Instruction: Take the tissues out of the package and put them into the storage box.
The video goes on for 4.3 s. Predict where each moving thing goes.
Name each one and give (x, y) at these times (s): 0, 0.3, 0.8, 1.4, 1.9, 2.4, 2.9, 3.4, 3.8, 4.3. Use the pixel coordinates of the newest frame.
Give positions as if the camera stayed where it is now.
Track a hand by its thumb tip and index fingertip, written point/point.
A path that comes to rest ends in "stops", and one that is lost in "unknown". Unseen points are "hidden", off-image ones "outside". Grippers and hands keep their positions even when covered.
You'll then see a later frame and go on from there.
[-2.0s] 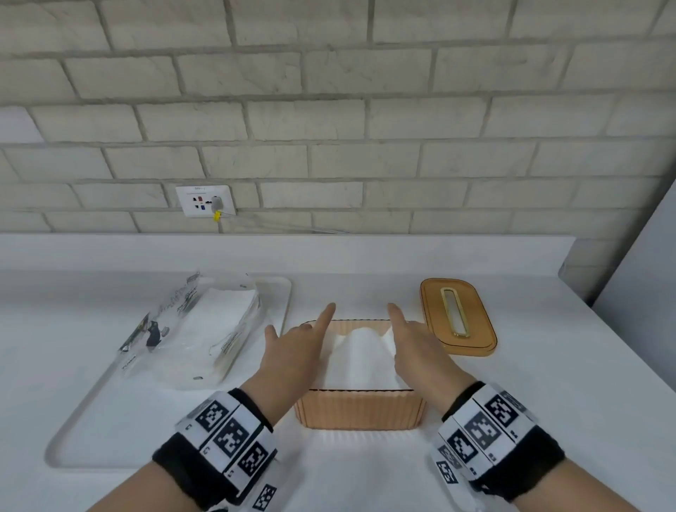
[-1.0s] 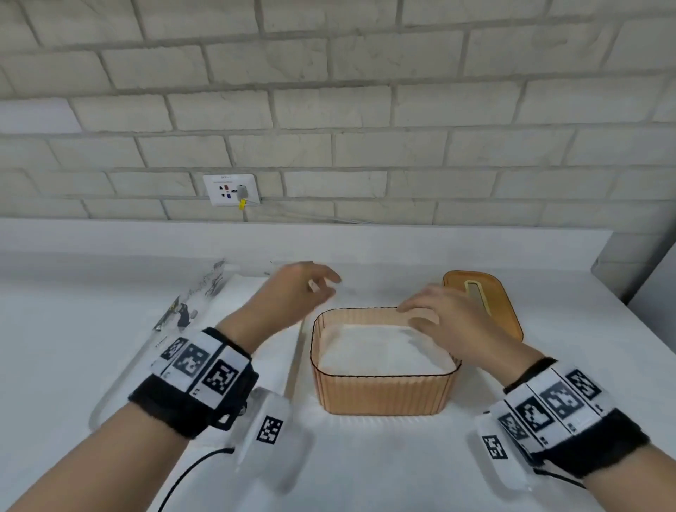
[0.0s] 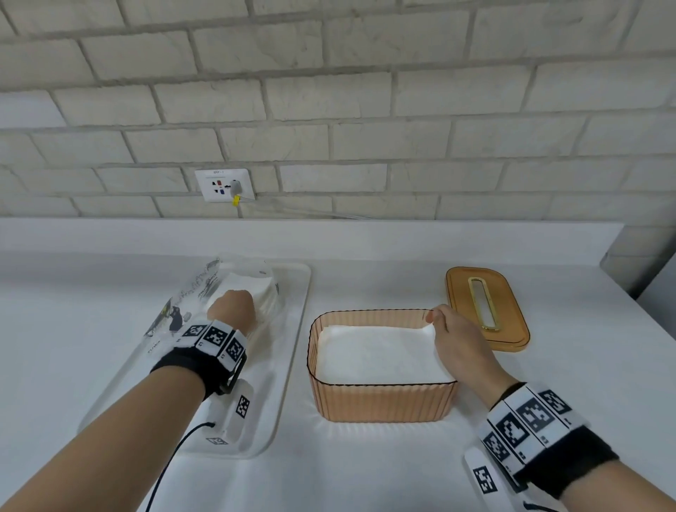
stack of white tissues: hidden (250, 290) (345, 262) (375, 289) (385, 340) (387, 314) (385, 356) stops
left hand: (240, 314)/(239, 316) (235, 309)/(235, 302) (299, 286)/(304, 282) (313, 255)/(277, 211) (333, 326)/(330, 283) (327, 294)/(314, 251) (337, 329)/(340, 291) (343, 375)/(370, 342) (353, 304)/(355, 286) (255, 317)/(236, 311)
right hand: (439, 308)/(426, 320) (438, 309)/(426, 322) (415, 234)/(389, 268) (414, 269)/(410, 226) (422, 325)/(430, 299) (430, 294)/(431, 286) (421, 333)/(422, 289) (411, 371)/(389, 338) (399, 330)/(389, 308) (427, 304)/(419, 320)

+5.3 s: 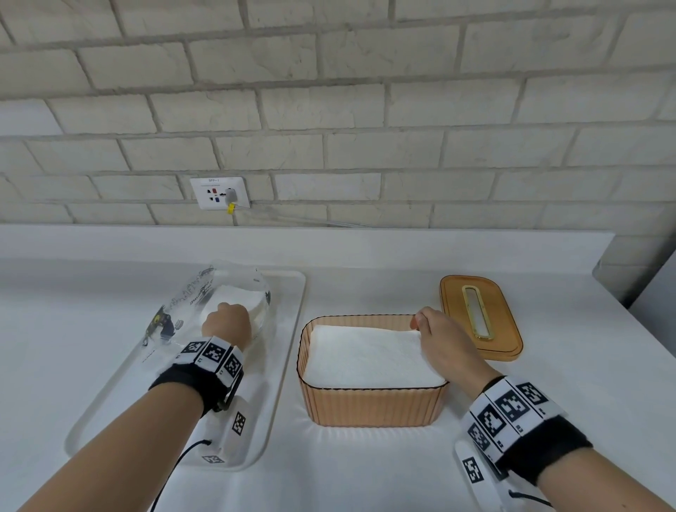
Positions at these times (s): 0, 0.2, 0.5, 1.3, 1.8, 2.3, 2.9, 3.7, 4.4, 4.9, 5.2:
stack of white tissues: (239, 302) (238, 301) (241, 253) (362, 287) (375, 321) (371, 336) (373, 320) (375, 355) (370, 359) stops
left hand: (234, 324)/(234, 321) (237, 322)/(235, 312) (214, 271)/(217, 270) (308, 295)/(286, 244) (320, 335)/(317, 299) (324, 339)/(313, 296) (316, 317)/(309, 272) (325, 342)/(342, 310) (343, 368)/(357, 334) (244, 325)/(229, 335) (246, 330)/(235, 326)
right hand: (420, 312)/(413, 327) (420, 312)/(413, 328) (418, 306)/(412, 325) (400, 274)/(392, 246) (401, 318)/(403, 292) (415, 330)/(410, 278) (407, 308)/(422, 261) (401, 340)/(392, 299) (404, 376)/(383, 342) (415, 310)/(413, 333) (416, 310)/(416, 334)

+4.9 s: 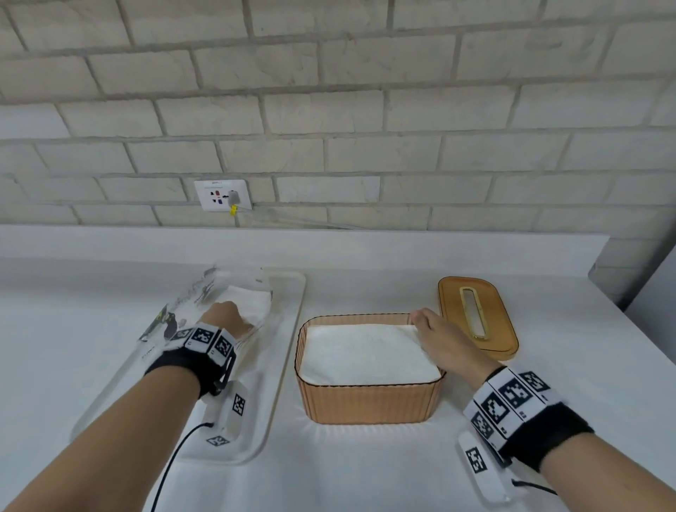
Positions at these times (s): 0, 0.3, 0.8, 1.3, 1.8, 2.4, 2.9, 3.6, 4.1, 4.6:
stack of white tissues: hidden hidden (242, 302) (243, 301) (251, 248) (359, 303) (368, 331) (367, 348) stops
left hand: (245, 323)/(230, 333) (247, 328)/(236, 324) (236, 316)/(233, 325) (235, 320)/(233, 313) (234, 268)/(230, 268) (315, 294)/(298, 253) (337, 308)/(318, 273) (326, 317)/(334, 273) (321, 373)/(346, 342) (339, 365)/(345, 329)
right hand: (412, 309)/(411, 332) (413, 309)/(413, 333) (412, 309)/(413, 333) (412, 310)/(413, 333) (408, 294)/(404, 308) (387, 280)/(382, 246) (396, 310)/(398, 291) (411, 332)/(410, 285) (406, 376)/(383, 330) (407, 355)/(386, 324)

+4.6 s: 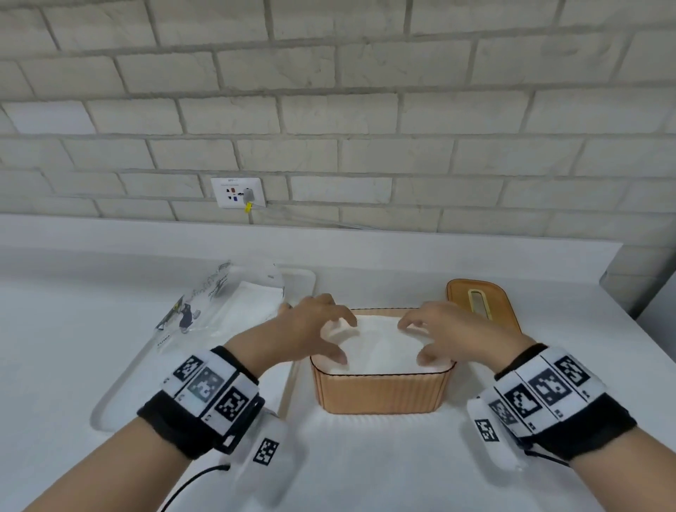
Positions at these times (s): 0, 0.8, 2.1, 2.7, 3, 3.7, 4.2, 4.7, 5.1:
stack of white tissues: hidden (255, 298) (312, 236) (376, 276) (378, 326) (380, 321) (382, 332) (387, 341) (393, 340)
left hand: (348, 359)/(355, 325) (249, 314)/(249, 316) (280, 265)/(283, 255) (316, 266)/(296, 244) (354, 312)/(352, 296) (368, 316)/(351, 291) (346, 302)/(342, 281) (370, 347)/(374, 329) (387, 356)/(393, 344)
right hand: (415, 352)/(395, 321) (411, 303)/(411, 318) (407, 263)/(398, 276) (406, 261)/(398, 239) (402, 306)/(403, 291) (404, 314)/(402, 291) (414, 315)/(419, 301) (417, 324)/(404, 306) (415, 351)/(406, 343)

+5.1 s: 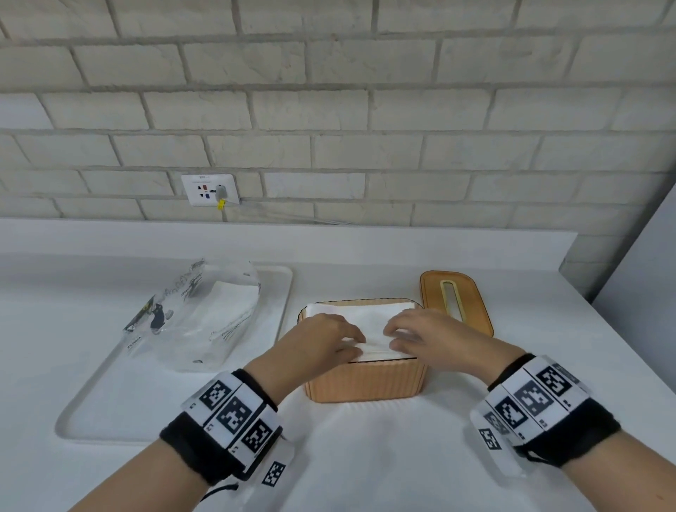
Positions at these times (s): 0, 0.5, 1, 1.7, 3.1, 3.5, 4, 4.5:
left hand: (362, 346)/(368, 334) (360, 330)/(360, 332) (341, 308)/(343, 294) (342, 334)/(342, 321) (342, 302)/(340, 304) (346, 308)/(343, 308) (314, 348)/(348, 332) (330, 334)/(336, 325)
right hand: (389, 340)/(381, 333) (401, 336)/(395, 340) (402, 314)/(401, 316) (388, 327)/(382, 285) (395, 327)/(392, 303) (376, 309)/(371, 304) (389, 330)/(389, 332) (385, 304)/(379, 305)

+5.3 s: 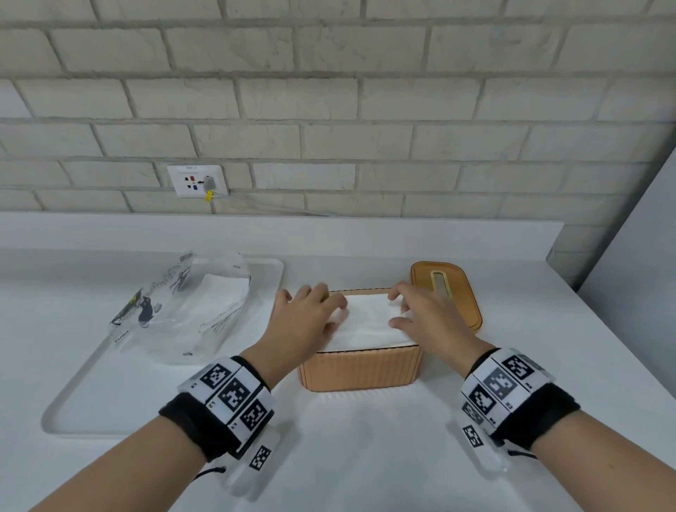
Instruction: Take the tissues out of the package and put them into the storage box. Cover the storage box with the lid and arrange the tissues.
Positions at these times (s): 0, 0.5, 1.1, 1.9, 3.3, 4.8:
stack of white tissues: (363, 322) (357, 317) (359, 319) (373, 319) (350, 319) (350, 319)
orange slotted box lid: (445, 293) (445, 293) (445, 293) (446, 295) (354, 318) (365, 329)
left hand: (328, 334)/(337, 315) (345, 331)/(368, 316) (392, 346)/(385, 326) (404, 341)/(381, 327) (294, 327)/(299, 314) (342, 312)/(343, 307)
right hand: (388, 317)/(390, 297) (428, 337)/(391, 331) (432, 333)/(394, 328) (429, 318)/(455, 295) (400, 357)/(360, 284) (357, 328)/(360, 333)

